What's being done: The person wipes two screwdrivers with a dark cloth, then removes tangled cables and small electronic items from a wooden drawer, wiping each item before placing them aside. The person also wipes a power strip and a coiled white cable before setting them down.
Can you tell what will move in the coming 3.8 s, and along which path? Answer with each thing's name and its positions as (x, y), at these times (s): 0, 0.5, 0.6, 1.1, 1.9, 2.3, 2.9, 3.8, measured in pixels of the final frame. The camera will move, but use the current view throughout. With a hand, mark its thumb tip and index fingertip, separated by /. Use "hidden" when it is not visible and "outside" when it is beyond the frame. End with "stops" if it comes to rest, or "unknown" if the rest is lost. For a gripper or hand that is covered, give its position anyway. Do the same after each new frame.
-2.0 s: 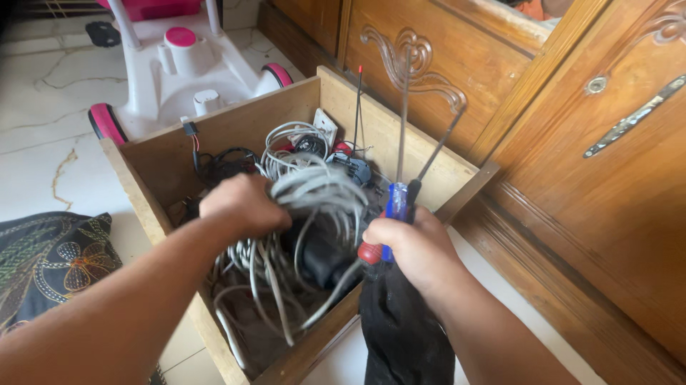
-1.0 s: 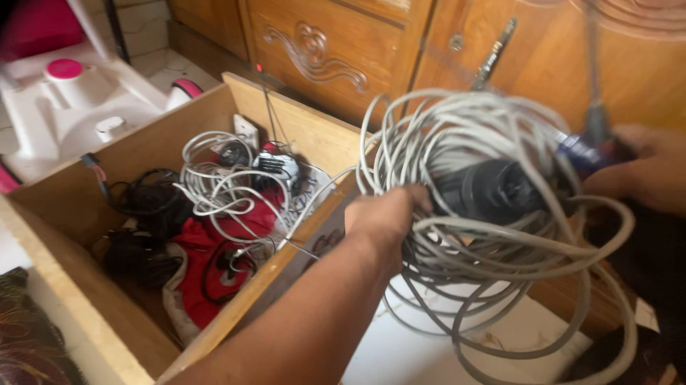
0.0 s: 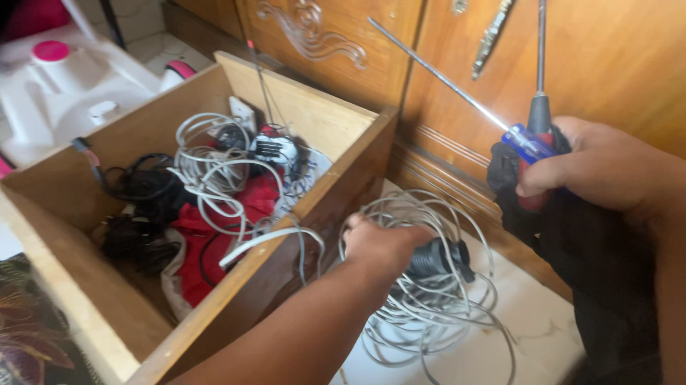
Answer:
black cloth: (595, 262) (580, 218) (585, 218) (589, 223) (637, 185) (651, 184) (613, 206) (513, 239)
pair of screwdrivers, blue and red: (532, 139) (521, 95) (529, 95) (535, 104) (649, 50) (668, 42) (586, 83) (473, 123)
large grey cable coil with black holder: (423, 273) (400, 266) stops
loose white cable: (230, 209) (257, 235) (256, 223) (236, 200) (315, 131) (428, 162) (412, 184) (412, 184)
thin black wire: (276, 217) (276, 217) (276, 217) (276, 217) (338, 157) (327, 194) (325, 200) (306, 177)
left hand: (423, 234)/(361, 222) (253, 221)/(250, 240) (246, 221)/(244, 227) (237, 191)/(201, 185) outside (486, 234)/(476, 225) (291, 175)/(305, 148) (286, 180)/(280, 163)
right hand: (525, 185)/(524, 172) (512, 154)/(519, 127) (515, 155)/(523, 127) (525, 162)/(531, 128) (607, 138)/(599, 106) (622, 148)/(613, 114) (563, 147)/(568, 107) (465, 168)/(468, 150)

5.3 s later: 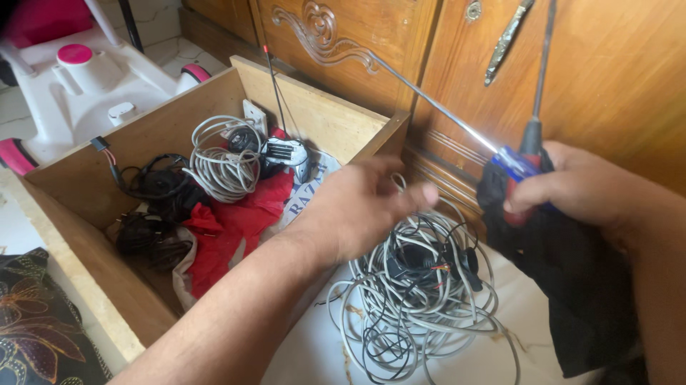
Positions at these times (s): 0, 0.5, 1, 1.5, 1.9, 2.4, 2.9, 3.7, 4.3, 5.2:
black cloth: (579, 278) (352, 262) outside (172, 230) (315, 214) (296, 230) (326, 191) (561, 170) (552, 161) (307, 149)
pair of screwdrivers, blue and red: (519, 160) (160, 128) outside outside outside outside outside hidden hidden hidden
small coil of white cable: (225, 160) (225, 160) (225, 160) (225, 160) (247, 162) (242, 168) (245, 68) (413, 222) (416, 211) (408, 200)
black switch with wire harness: (159, 182) (159, 182) (159, 182) (159, 182) (159, 182) (159, 182) (159, 182) (159, 182) (159, 182) (189, 179)
left hand: (432, 191)/(388, 162) (202, 56)/(236, 87) outside outside (230, 145)/(178, 124) (236, 159)/(198, 143) (198, 57)/(192, 49) (391, 220)/(356, 219) (420, 235)/(376, 197) (209, 181)/(154, 148)
right hand: (507, 202)/(509, 194) (217, 196)/(231, 171) outside (120, 144)/(151, 136) (297, 152)/(311, 138) (292, 155)/(302, 145) (355, 123)/(372, 120) (524, 187)/(534, 190) (513, 178)/(523, 180) (296, 175)/(301, 154)

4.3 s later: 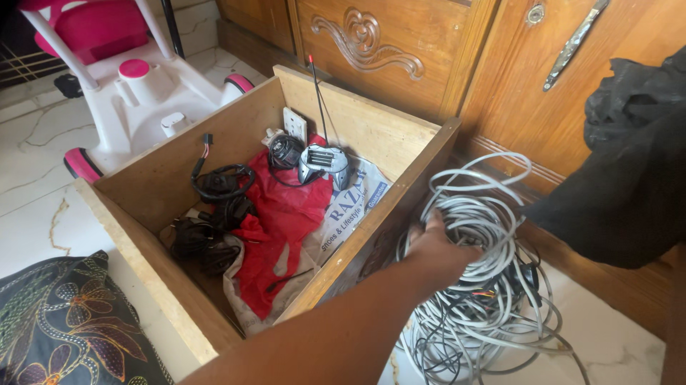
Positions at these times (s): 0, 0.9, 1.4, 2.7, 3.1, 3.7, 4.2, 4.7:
black cloth: (627, 171) (363, 162) (367, 173) outside (575, 305) (352, 156) (417, 200) (401, 202)
black switch with wire harness: (223, 187) (239, 193) (240, 190) (608, 161) (561, 224) (548, 242) stops
black pump with suction cups: (234, 214) (234, 214) (234, 214) (234, 214) (234, 214) (243, 214) (251, 212) (223, 169)
left hand: (480, 250)/(427, 209) (257, 194)/(207, 162) (255, 195)/(206, 183) (636, 144)/(614, 165) (606, 196)/(588, 201) (252, 210)/(233, 210) (267, 221)/(236, 206) (220, 163)/(218, 161)
right hand: (580, 190)/(591, 192) (352, 189)/(357, 167) (357, 194)/(359, 180) outside/(645, 177) (575, 209)/(566, 226) (349, 177)/(355, 150) (348, 199)/(343, 192) (339, 202)/(341, 177)

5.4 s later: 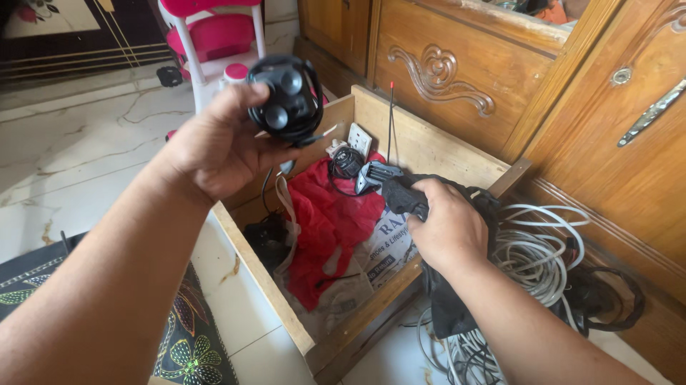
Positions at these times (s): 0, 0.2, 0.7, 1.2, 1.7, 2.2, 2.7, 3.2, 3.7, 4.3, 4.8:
black cloth: (450, 273) (445, 270) (365, 254) (455, 218) (506, 251) (532, 359) (535, 362) (638, 298) (529, 229) (480, 240) (488, 246)
black pump with suction cups: (284, 98) (296, 46) (382, 1) (299, 70) (460, 82) (555, 227) (503, 239) (509, 248) (494, 246) stops
bundled black power cord: (268, 241) (268, 241) (268, 241) (268, 241) (268, 241) (268, 241) (268, 241) (268, 241) (273, 243) (278, 245) (231, 179)
left hand: (260, 90)/(287, 84) (254, 23)/(311, 39) outside (267, 35)/(302, 54) (463, 67)/(460, 55) (575, 251)/(541, 191) (523, 253)/(469, 214) (512, 268)/(468, 226) (337, 211)/(325, 189) (268, 270)/(277, 226) (239, 197)/(243, 175)
right hand: (409, 220)/(419, 188) (392, 219)/(421, 179) (332, 139)/(347, 115) (409, 110)/(405, 113) (510, 142)/(486, 150) (545, 261)/(518, 261) (511, 276)/(509, 285) (579, 235)/(596, 241) (510, 156)/(504, 155) (394, 209)/(401, 201) (398, 203)/(410, 194)

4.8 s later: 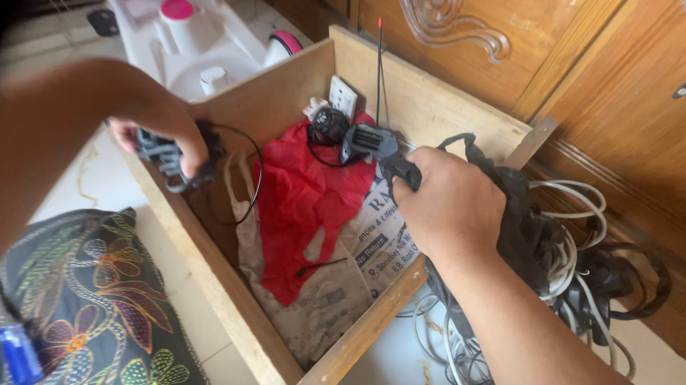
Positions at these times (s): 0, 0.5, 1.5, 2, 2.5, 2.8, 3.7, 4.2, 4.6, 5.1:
black cloth: (514, 230) outside outside (467, 237) (507, 200) (504, 199) (512, 192) stops
bundled black power cord: (180, 152) (651, 66) (638, 373) stops
red bag: (305, 198) hidden hidden (311, 206) (286, 187) (281, 200) (308, 192) stops
toy remote control with antenna: (370, 143) (370, 143) (370, 143) (370, 143) (370, 143) (370, 143) (384, 150) (351, 143) (337, 164) (287, 246)
left hand: (190, 176)/(198, 145) (653, 100)/(640, 89) outside/(679, 328) (320, 184)/(330, 180) (255, 194)/(256, 163) (263, 174)/(257, 151) (390, 150)/(363, 114) (319, 134)/(324, 134) (311, 145)/(316, 153) (282, 216)/(251, 228)
right hand: (396, 178)/(410, 164) outside outside (450, 139)/(462, 129) (389, 192)/(402, 187) (388, 191)/(403, 184) (405, 177)/(416, 178) (401, 178)/(412, 178) stops

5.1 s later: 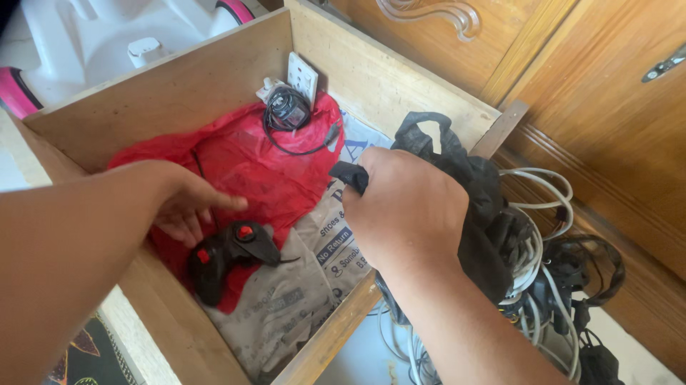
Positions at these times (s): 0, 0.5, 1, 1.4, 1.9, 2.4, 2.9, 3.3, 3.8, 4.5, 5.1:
black cloth: (480, 209) (475, 194) (469, 176) (474, 185) (477, 201) (482, 199) (475, 224) outside outside outside outside
black charger wrapped in cord: (287, 109) (287, 109) (298, 101) (301, 102) (300, 85) outside outside hidden hidden (604, 152) outside
left hand: (234, 215)/(199, 229) (290, 136)/(269, 100) (301, 115)/(280, 80) (301, 120)/(290, 86) (301, 107)/(285, 61) (250, 8)/outside outside outside unknown
right hand: (353, 186)/(367, 185) (353, 188)/(367, 185) (355, 182)/(370, 182) (356, 181)/(370, 182) (359, 184)/(369, 177) (351, 170)/(378, 143) (380, 112)/(398, 49) outside (624, 45)/(511, 58) (579, 114)/(540, 75) outside/(627, 182)

